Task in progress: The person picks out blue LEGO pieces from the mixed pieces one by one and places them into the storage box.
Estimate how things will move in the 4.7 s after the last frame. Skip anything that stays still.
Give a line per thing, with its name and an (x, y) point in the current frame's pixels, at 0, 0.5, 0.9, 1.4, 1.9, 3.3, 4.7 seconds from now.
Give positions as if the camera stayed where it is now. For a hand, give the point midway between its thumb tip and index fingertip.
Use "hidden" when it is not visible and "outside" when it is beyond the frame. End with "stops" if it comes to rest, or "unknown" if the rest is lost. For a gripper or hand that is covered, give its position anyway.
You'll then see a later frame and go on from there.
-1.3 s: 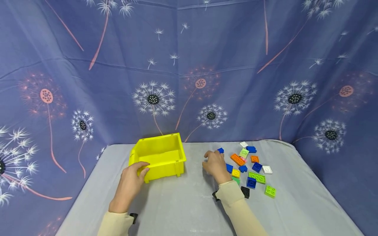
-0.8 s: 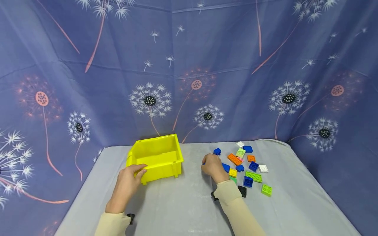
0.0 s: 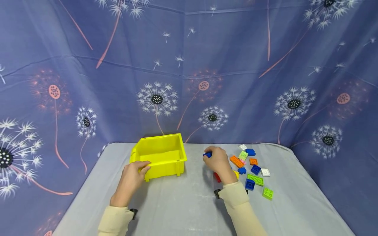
dark blue square LEGO brick: (207, 154) (208, 151) (208, 150) (206, 148) (199, 146) (166, 150) (160, 160)
right hand: (208, 154) (209, 150) (208, 148) (205, 147) (199, 145) (167, 149) (172, 142)

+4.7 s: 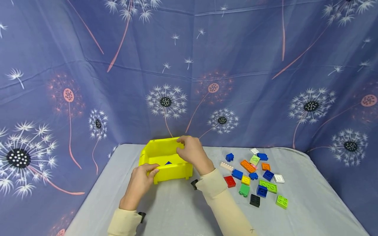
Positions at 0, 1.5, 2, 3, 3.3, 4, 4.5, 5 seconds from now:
small blue LEGO piece: (230, 157) (230, 157) (230, 157) hidden hidden (228, 153) (229, 148) (227, 143)
right hand: (180, 145) (231, 141) (231, 146) (230, 158) (230, 159) (231, 156) (229, 149) (228, 143)

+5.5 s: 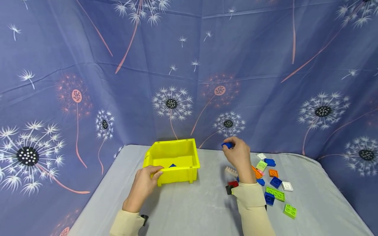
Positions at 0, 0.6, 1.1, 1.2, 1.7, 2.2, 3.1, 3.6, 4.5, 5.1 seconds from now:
small blue LEGO piece: (228, 145) (215, 144) (202, 146) (199, 147) (188, 152) (186, 155) hidden hidden hidden hidden
right hand: (228, 144) (215, 144) (202, 147) (199, 148) (187, 153) (186, 154) (190, 152) (198, 148) (232, 151) (249, 155)

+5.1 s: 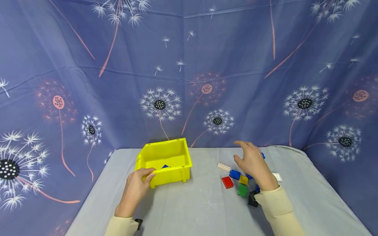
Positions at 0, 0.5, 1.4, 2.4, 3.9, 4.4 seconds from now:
blue rectangular LEGO brick: (235, 174) (235, 174) (233, 173) (234, 171) (197, 143) (181, 143)
right hand: (239, 150) (237, 165) (238, 177) (238, 175) (198, 144) (182, 144)

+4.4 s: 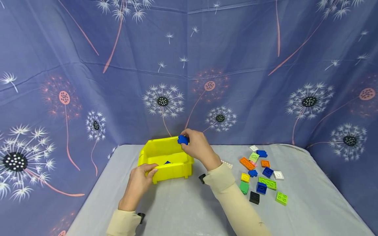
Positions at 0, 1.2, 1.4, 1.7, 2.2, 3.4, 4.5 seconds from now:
blue rectangular LEGO brick: (183, 140) (170, 156) (170, 157) hidden hidden hidden hidden
right hand: (184, 141) (174, 162) (175, 161) (176, 161) (175, 154) (227, 128) (266, 145)

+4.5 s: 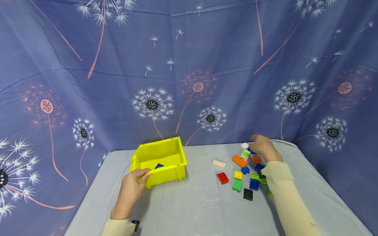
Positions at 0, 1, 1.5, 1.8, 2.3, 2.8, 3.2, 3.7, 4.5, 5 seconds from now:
blue curved LEGO brick: (252, 151) (252, 151) (251, 150) (251, 150) (251, 149) (252, 145) (248, 138) (234, 133) (201, 131) (186, 136)
right hand: (256, 142) (257, 151) unknown

